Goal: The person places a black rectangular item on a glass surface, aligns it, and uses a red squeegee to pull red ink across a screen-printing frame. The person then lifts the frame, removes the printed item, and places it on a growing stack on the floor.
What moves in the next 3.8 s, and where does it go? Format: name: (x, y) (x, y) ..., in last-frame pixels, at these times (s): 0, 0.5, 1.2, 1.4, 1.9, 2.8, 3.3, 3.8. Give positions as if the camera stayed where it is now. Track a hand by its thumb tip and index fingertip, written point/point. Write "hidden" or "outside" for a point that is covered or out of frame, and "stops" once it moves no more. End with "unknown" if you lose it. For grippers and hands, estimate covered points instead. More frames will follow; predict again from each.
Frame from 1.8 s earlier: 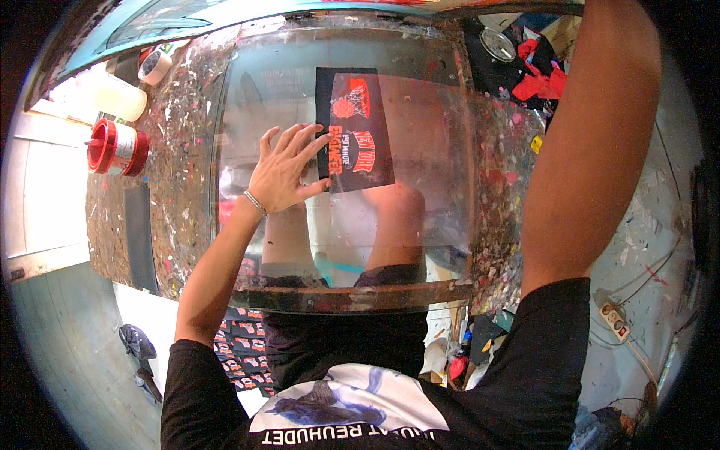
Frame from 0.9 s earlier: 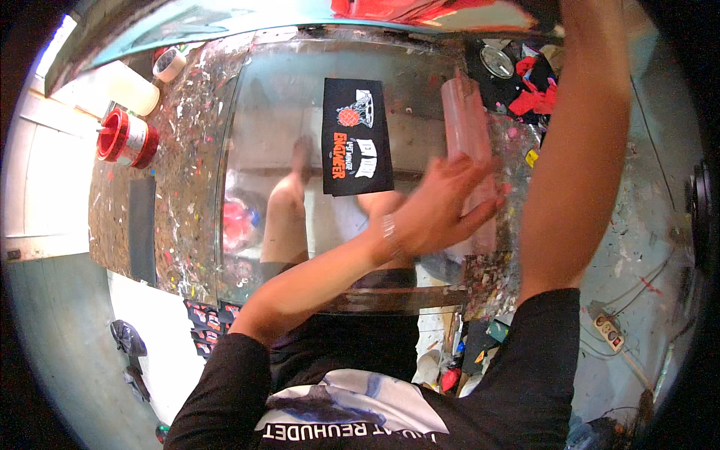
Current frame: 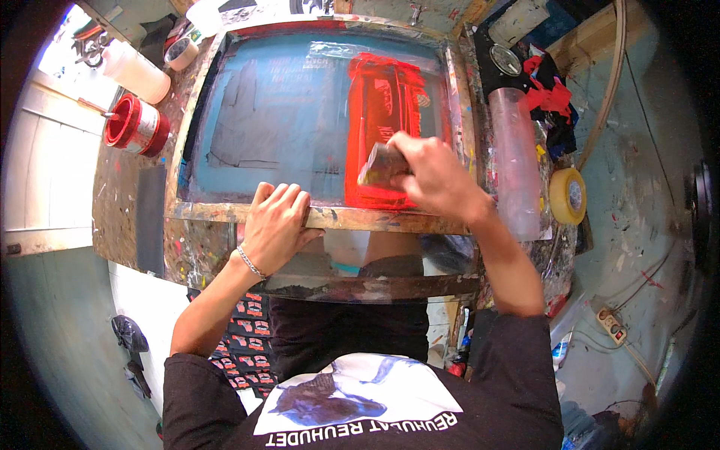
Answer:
wooden screen-printing frame: (321, 118) (328, 120) (327, 121) (326, 119) (318, 78) (323, 12) (298, 10) (282, 15)
small wooden squeegee: (384, 166) (384, 70) (382, 132) (377, 198) (419, 98) hidden hidden hidden
translucent film with red print: (515, 163) (515, 163) (515, 163) (515, 163) (515, 163) (442, 144) (422, 156) (422, 156)
black printed fabric rectangle: (382, 122) (382, 122) (382, 122) (382, 122) (382, 122) (382, 122) (340, 149) (317, 153)
left hand: (327, 235)/(302, 208) (320, 237)/(302, 213) (322, 236)/(304, 212) (323, 232)/(302, 210) (301, 151)/(262, 83) (467, 227)/(468, 200) (328, 146)/(316, 141) (301, 164)/(295, 162)
right hand: (397, 174)/(396, 153) (401, 68)/(385, 53) (394, 132)/(388, 128) (383, 201)/(383, 197) (367, 113)/(436, 92) outside outside outside

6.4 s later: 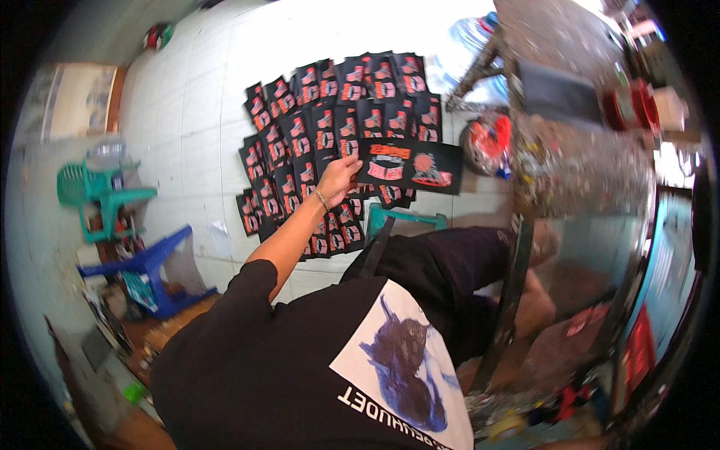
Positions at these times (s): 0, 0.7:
wooden screen-printing frame: (658, 304) (658, 287)
black printed fabric rectangle: (408, 165) (256, 165)
left hand: (357, 164)/(363, 165) (266, 179)/(269, 175)

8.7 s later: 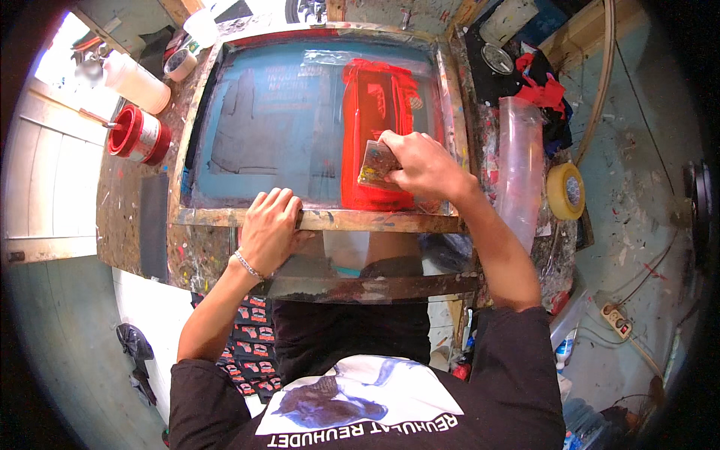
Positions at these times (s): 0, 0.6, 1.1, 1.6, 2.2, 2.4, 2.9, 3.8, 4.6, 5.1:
wooden screen-printing frame: (321, 121) (319, 125) (323, 124) (318, 122) (321, 124) (322, 124) (322, 123) (322, 120) (357, 29) (349, 6)
small wooden squeegee: (380, 165) (389, 177) (386, 72) (359, 193) (381, 65) (388, 56) (377, 57) (378, 196) hidden hidden
black printed fabric rectangle: hidden hidden hidden hidden hidden hidden hidden hidden (327, 192) (299, 263)
left hand: (308, 235)/(295, 210) (309, 237)/(296, 213) (310, 239)/(297, 216) (311, 237)/(298, 213) (309, 240)/(298, 216) (309, 237)/(297, 216) (309, 239)/(295, 216) (313, 231)/(296, 208) (313, 280)/(300, 248) (271, 318)/(279, 318)
right hand: (389, 172)/(387, 149) (403, 175)/(399, 167) (402, 69)/(389, 59) (375, 194)/(370, 181) (394, 64)/(387, 51) (402, 60)/(393, 45) (391, 60)/(378, 48) (383, 208)/(386, 191) outside unknown

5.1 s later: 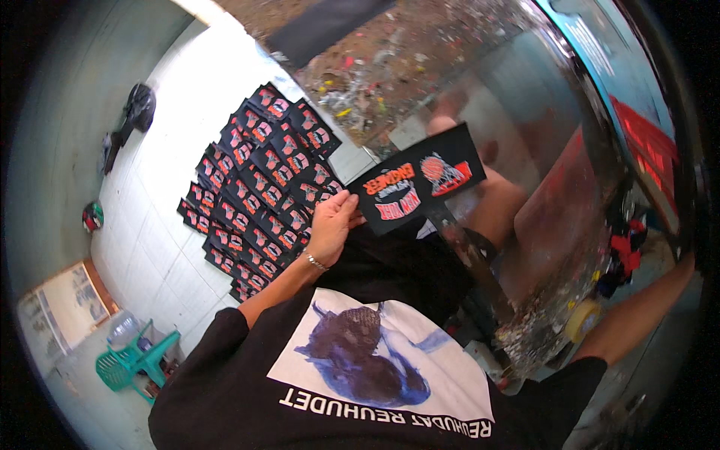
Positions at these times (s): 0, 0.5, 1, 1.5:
wooden screen-printing frame: (638, 119) (629, 98) (622, 83) (635, 102)
black printed fabric rectangle: (416, 179) (284, 196) (224, 270) hidden
left hand: (352, 195)/(358, 201) (261, 230)/(261, 233) (243, 281)/(244, 289) (255, 252)/(256, 253)

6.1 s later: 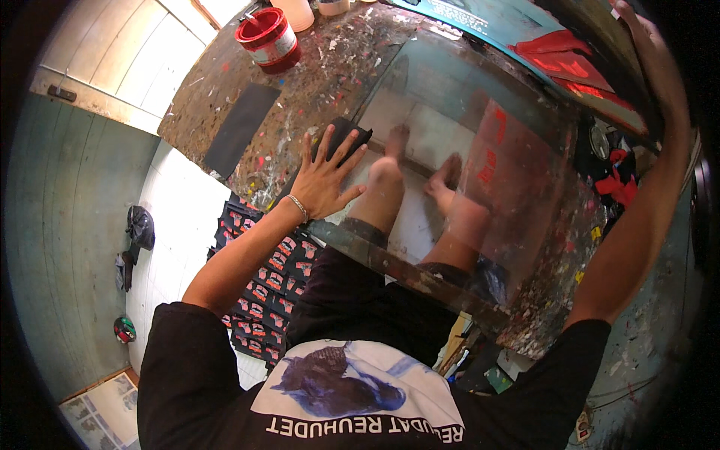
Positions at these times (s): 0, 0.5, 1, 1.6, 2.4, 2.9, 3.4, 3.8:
wooden screen-printing frame: (534, 39) (520, 33) (508, 28) (482, 10) (502, 19) (520, 33) stops
bunch of black printed fabric rectangles: (332, 152) (321, 156) (326, 165) (328, 152) (332, 173) (328, 163) (318, 167) (312, 163)
left hand: (360, 186)/(361, 145) (361, 188)/(356, 144) (376, 188)/(367, 144) (342, 160)/(336, 156) (326, 177)/(325, 170) (322, 148)/(322, 131) (351, 199)/(345, 157) (337, 180)/(325, 142)

